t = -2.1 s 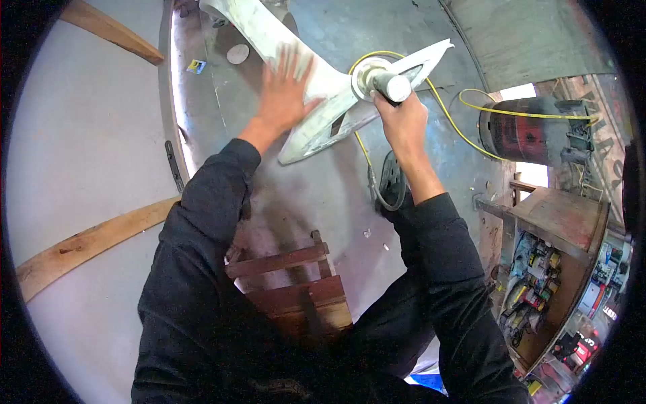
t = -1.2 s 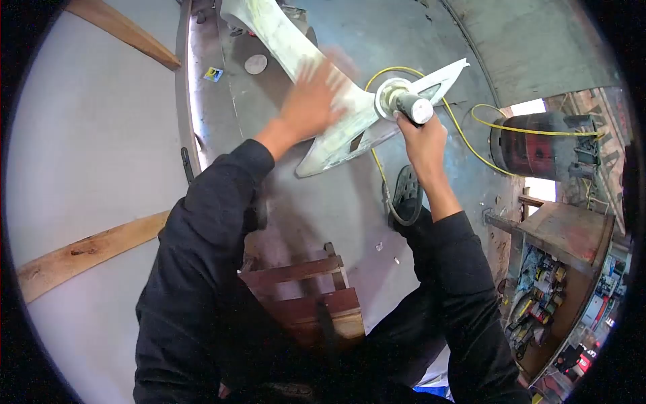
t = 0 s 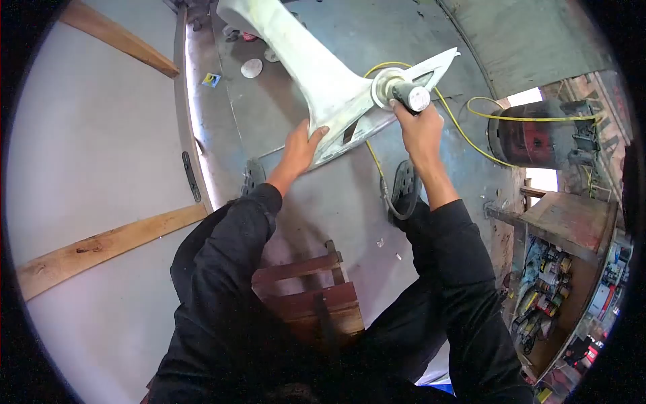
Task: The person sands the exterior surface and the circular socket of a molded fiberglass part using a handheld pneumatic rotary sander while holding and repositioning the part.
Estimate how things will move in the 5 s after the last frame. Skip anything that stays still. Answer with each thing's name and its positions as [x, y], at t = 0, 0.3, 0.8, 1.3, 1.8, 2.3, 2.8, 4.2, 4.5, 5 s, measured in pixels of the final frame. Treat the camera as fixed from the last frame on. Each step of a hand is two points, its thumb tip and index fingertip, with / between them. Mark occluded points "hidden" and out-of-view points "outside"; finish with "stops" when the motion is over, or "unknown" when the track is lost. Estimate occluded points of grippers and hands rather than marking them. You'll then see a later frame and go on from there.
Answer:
white molded fiberglass part: [331, 89] [357, 56] [345, 64] [329, 59] [324, 67] [339, 47] [330, 52] [353, 29] [360, 39] [364, 37]
pneumatic rotary sander: [405, 93] [424, 87] [398, 97] [383, 90] [392, 88] [367, 90] [366, 89] [376, 89] [379, 93] [385, 97]
left hand: [328, 126]/[316, 124] [346, 85]/[319, 95] [326, 70]/[306, 73] [319, 132]/[308, 76] [313, 105]/[304, 94] [310, 100]/[317, 81] [307, 139]/[296, 93] [345, 115]/[328, 94] [345, 139]/[328, 114] [355, 139]/[345, 109]
right hand: [395, 102]/[406, 94] [411, 94]/[423, 86] [387, 110]/[401, 99] [374, 103]/[388, 93] [379, 100]/[392, 89] [358, 105]/[372, 91] [359, 104]/[371, 92] [362, 97]/[386, 87] [367, 103]/[389, 90] [377, 111]/[397, 98]

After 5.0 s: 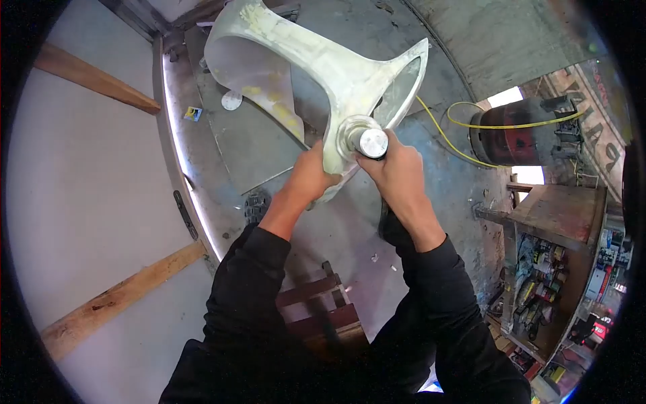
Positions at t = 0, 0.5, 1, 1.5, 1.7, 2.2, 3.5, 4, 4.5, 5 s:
pneumatic rotary sander: [365, 140] [369, 133] [364, 129] [361, 128] [360, 128] [358, 131] [354, 136] [352, 136] [349, 139] [363, 127]
right hand: [359, 155]/[377, 138] [361, 148]/[380, 133] [358, 144]/[377, 130] [353, 143]/[372, 127] [356, 143]/[374, 127] [352, 147]/[371, 126] [350, 153]/[368, 134] [349, 153]/[366, 135] [345, 154]/[363, 136] [359, 143]/[376, 126]

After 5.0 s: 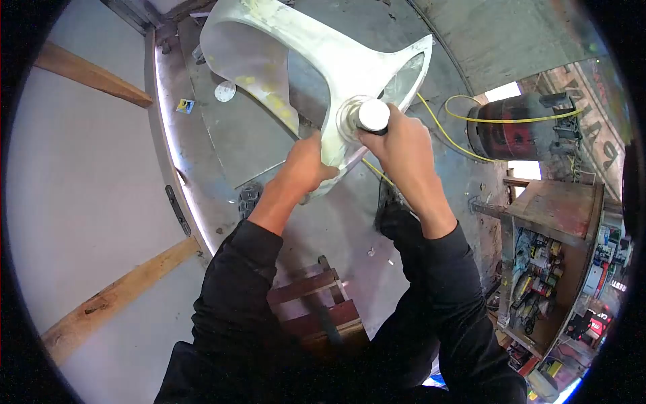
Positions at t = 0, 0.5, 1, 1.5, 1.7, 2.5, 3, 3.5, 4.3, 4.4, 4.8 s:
pneumatic rotary sander: [365, 116] [361, 120] [347, 135] [369, 115] [353, 128] [371, 111] [363, 119] [355, 127] [368, 114] [365, 117] [359, 121]
right hand: [361, 132]/[379, 115] [358, 137]/[374, 117] [346, 153]/[362, 132] [364, 131]/[383, 115] [351, 144]/[369, 127] [366, 127]/[385, 114] [358, 136]/[376, 124] [352, 144]/[372, 126] [363, 129]/[383, 116] [359, 134]/[379, 117] [356, 138]/[373, 120]

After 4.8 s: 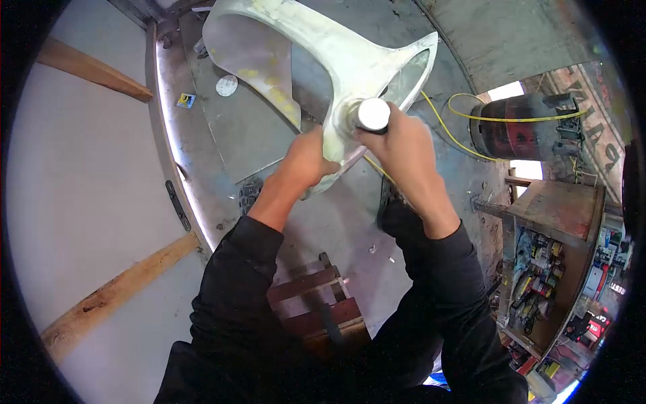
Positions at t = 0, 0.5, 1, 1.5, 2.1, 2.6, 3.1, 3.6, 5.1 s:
pneumatic rotary sander: [364, 116] [369, 112] [364, 115] [370, 109] [364, 116] [362, 119] [367, 118] [374, 113] [394, 129]
left hand: [337, 166]/[324, 138] [337, 169]/[324, 135] [337, 169]/[326, 138] [336, 169]/[325, 138] [340, 171]/[326, 136] [339, 171]/[327, 137] [339, 167]/[328, 141] [338, 170]/[327, 137] [340, 120]/[337, 100]
right hand: [362, 133]/[379, 115] [366, 129]/[383, 112] [362, 131]/[383, 119] [368, 124]/[387, 114] [365, 132]/[384, 119] [362, 137]/[381, 125] [364, 136]/[381, 118] [372, 129]/[388, 117] [385, 137]/[392, 133]

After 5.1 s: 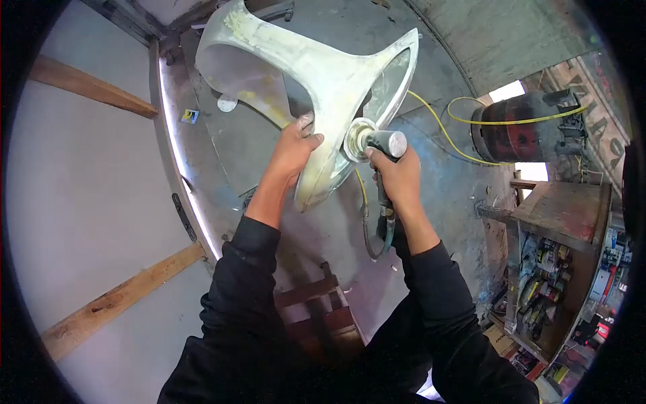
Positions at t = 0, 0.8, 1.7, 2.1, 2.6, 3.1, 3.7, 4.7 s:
white molded fiberglass part: [327, 79] [331, 67] [325, 69] [326, 69] [324, 72] [314, 90] stops
pneumatic rotary sander: [378, 142] [386, 136] [377, 137] [379, 135] [375, 139] [360, 156] [364, 154] [367, 151]
left hand: [324, 137]/[323, 117] [331, 128]/[326, 105] [326, 109]/[314, 110] [321, 114]/[320, 106] [328, 109]/[317, 111] [331, 115]/[311, 120] [336, 118]/[316, 110] [334, 125]/[316, 107]
right hand: [369, 151]/[377, 146] [374, 143]/[383, 137] [364, 146]/[377, 139] [366, 143]/[380, 137] [362, 149]/[374, 144] [351, 167]/[367, 154] [353, 164]/[369, 152] [357, 161]/[372, 151]

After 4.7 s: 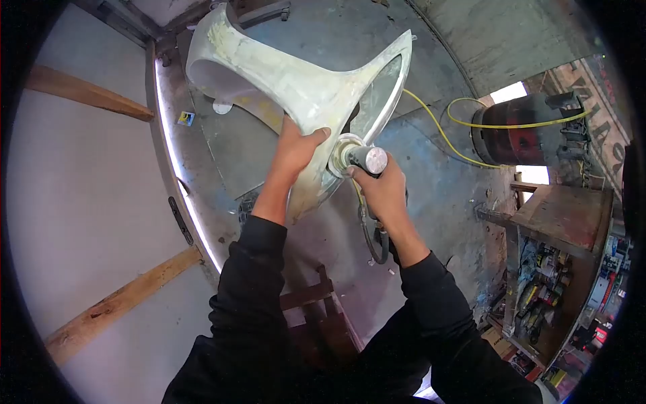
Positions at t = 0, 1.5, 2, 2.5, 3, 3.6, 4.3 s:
white molded fiberglass part: [309, 93] [324, 96] [324, 98] [322, 100] stops
pneumatic rotary sander: [361, 158] [376, 149] [372, 149] [363, 158] [368, 154] [366, 150] [371, 141]
left hand: [327, 130]/[309, 112] [331, 114]/[328, 124] [331, 118]/[327, 131] [330, 119]/[329, 127] [330, 119]/[328, 127] [329, 121]/[327, 131] [330, 120]/[330, 134]
right hand: [351, 169]/[367, 158] [367, 163]/[384, 144] [368, 163]/[384, 146] [360, 176]/[373, 155] [364, 170]/[379, 155] [364, 166]/[379, 147] [368, 155]/[384, 141]

